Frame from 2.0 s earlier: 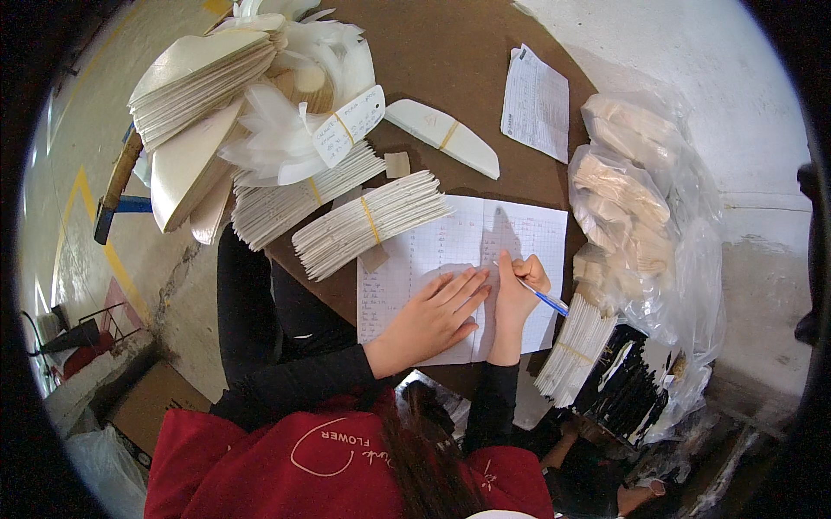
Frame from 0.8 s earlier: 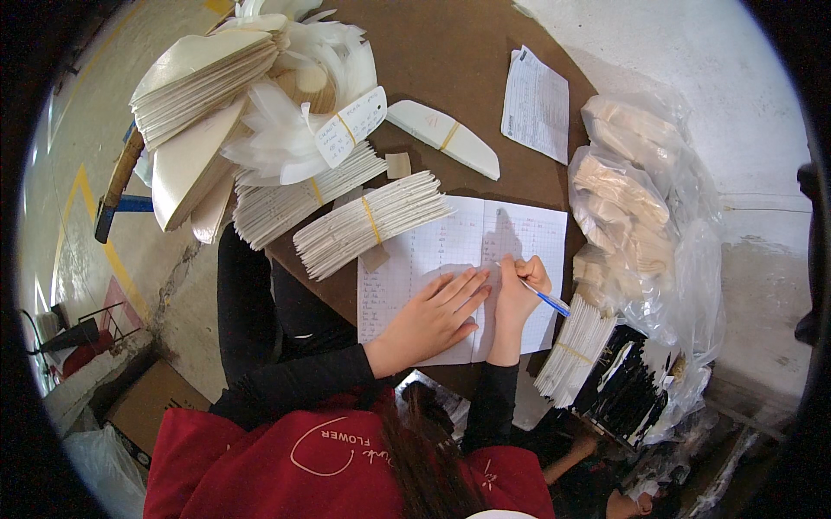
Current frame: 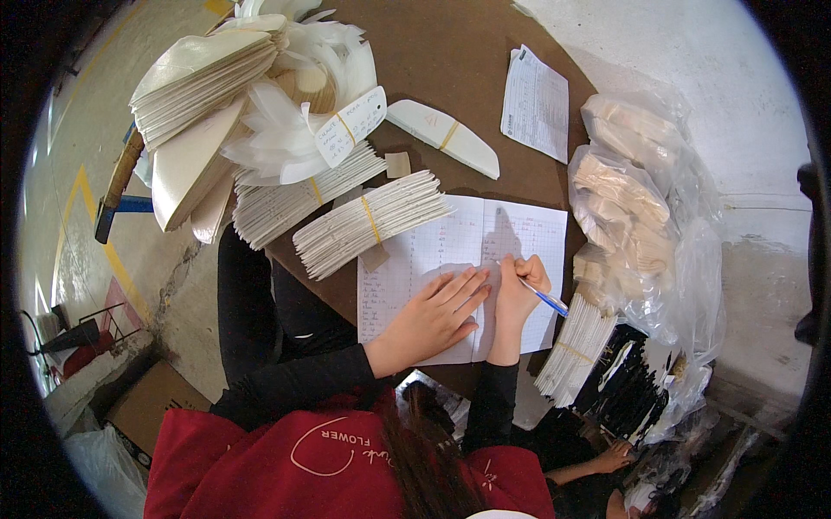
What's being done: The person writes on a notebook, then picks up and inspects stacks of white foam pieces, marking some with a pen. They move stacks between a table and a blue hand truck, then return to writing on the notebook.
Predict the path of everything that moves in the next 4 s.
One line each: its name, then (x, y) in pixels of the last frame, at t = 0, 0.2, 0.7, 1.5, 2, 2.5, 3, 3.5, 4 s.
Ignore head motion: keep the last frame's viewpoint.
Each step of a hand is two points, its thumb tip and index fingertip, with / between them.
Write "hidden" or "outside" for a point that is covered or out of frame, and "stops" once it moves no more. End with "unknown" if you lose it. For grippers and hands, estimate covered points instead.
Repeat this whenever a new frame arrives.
blue ballpoint pen: (541, 296) (541, 296) (544, 296) (551, 293) (504, 270) (506, 267) (504, 269) (504, 273) (499, 280)
banded bundle of curved white foam pieces: (308, 27) (308, 27) (308, 27) (308, 27) (308, 27) (308, 27) (314, 15) outside (437, 18)
bundle of curved white foam pieces with label: (308, 134) (308, 134) (308, 134) (308, 134) (308, 134) (308, 134) (308, 134) (308, 134) (360, 93)
right hand: (507, 256)/(522, 282) (507, 256)/(521, 282) (509, 255)/(523, 282) (515, 250)/(526, 276) (521, 251)/(522, 235) (520, 253)/(520, 235) stops

